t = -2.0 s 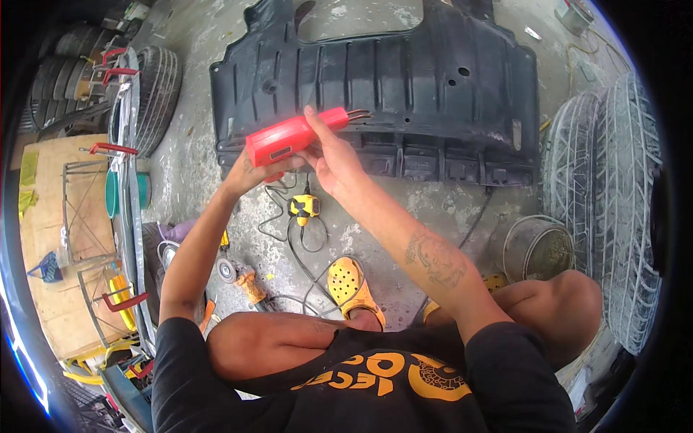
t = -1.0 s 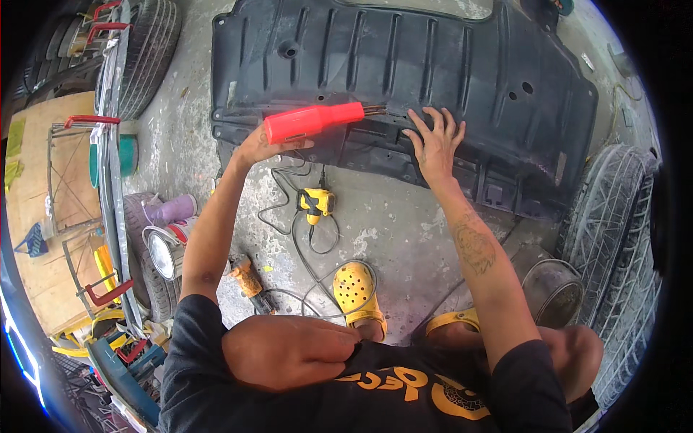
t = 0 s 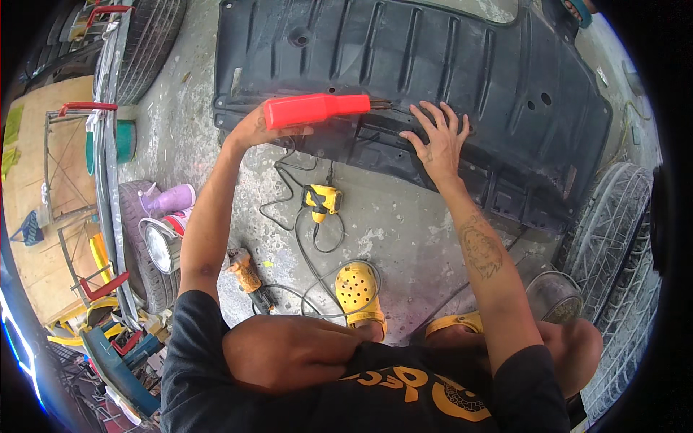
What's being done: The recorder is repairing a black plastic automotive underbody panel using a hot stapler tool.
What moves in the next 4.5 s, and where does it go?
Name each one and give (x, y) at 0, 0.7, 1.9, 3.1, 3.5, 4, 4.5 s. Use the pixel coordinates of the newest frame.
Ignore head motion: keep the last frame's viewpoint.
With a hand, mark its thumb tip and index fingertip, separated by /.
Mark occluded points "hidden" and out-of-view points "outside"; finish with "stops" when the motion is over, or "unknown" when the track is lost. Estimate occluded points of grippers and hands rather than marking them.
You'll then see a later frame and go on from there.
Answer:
red hot stapler gun: (310, 108) (327, 105) (329, 102) (326, 105) (329, 105) (327, 104) (318, 102)
left hand: (309, 134)/(312, 110) (325, 129)/(328, 111) (323, 125)/(330, 107) (325, 124)/(329, 107) (325, 125)/(328, 103) (324, 124)/(328, 104) (311, 127)/(321, 114)
right hand: (402, 133)/(413, 107) (417, 127)/(418, 107) unknown

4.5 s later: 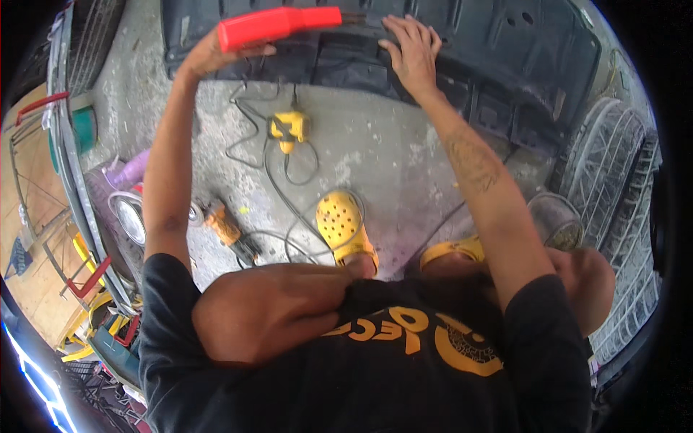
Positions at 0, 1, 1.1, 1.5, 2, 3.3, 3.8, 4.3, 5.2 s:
red hot stapler gun: (273, 25) (293, 30) (286, 32) (277, 39) (291, 36) (291, 39) (257, 23) (228, 17) (172, 47)
left hand: (268, 50)/(278, 37) (304, 65)/(300, 43) (299, 66)/(295, 44) (291, 75)/(288, 56) (307, 71)/(302, 59) (303, 78)/(303, 58) (286, 75)/(282, 50) (269, 103)/(269, 65) (231, 140)/(230, 88)
right hand: (388, 39)/(392, 18) (402, 218)/(397, 212) (403, 215)/(398, 208) (406, 107)/(400, 103) (460, 25)/(436, 20) (451, 30)/(442, 19) (468, 14)/outside unknown

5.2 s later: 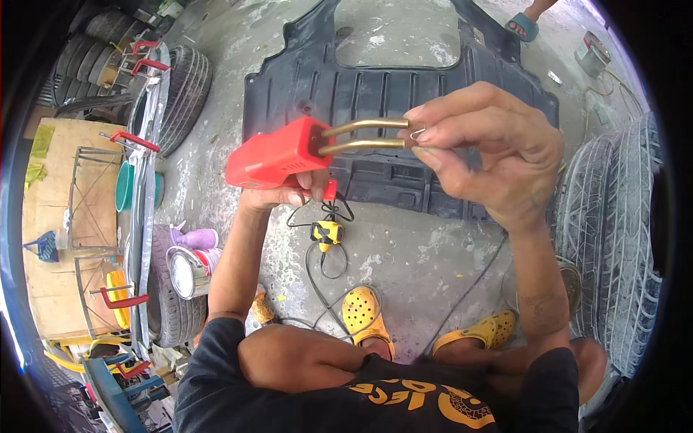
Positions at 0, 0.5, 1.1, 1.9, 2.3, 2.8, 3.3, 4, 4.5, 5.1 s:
red hot stapler gun: (281, 154) (280, 156) (281, 153) (289, 142) (310, 163) (317, 162) (315, 156) (330, 158) stops
small metal staple: (417, 134) (419, 139) (412, 127) (400, 114) (381, 152) (384, 154) (381, 151) (390, 157) stops
left hand: (301, 203)/(303, 181) (297, 208)/(301, 181) (301, 200)/(300, 178) (305, 179)/(302, 161) (312, 185)/(315, 172) (318, 180)/(321, 168) (312, 174)/(317, 163) (329, 175)/(332, 164) stops
right hand: (432, 152)/(429, 137) (433, 152)/(431, 137) (432, 141)/(425, 129) (424, 125)/(422, 104) (403, 180)/(402, 154) (404, 172)/(398, 156) (406, 171)/(400, 156) unknown

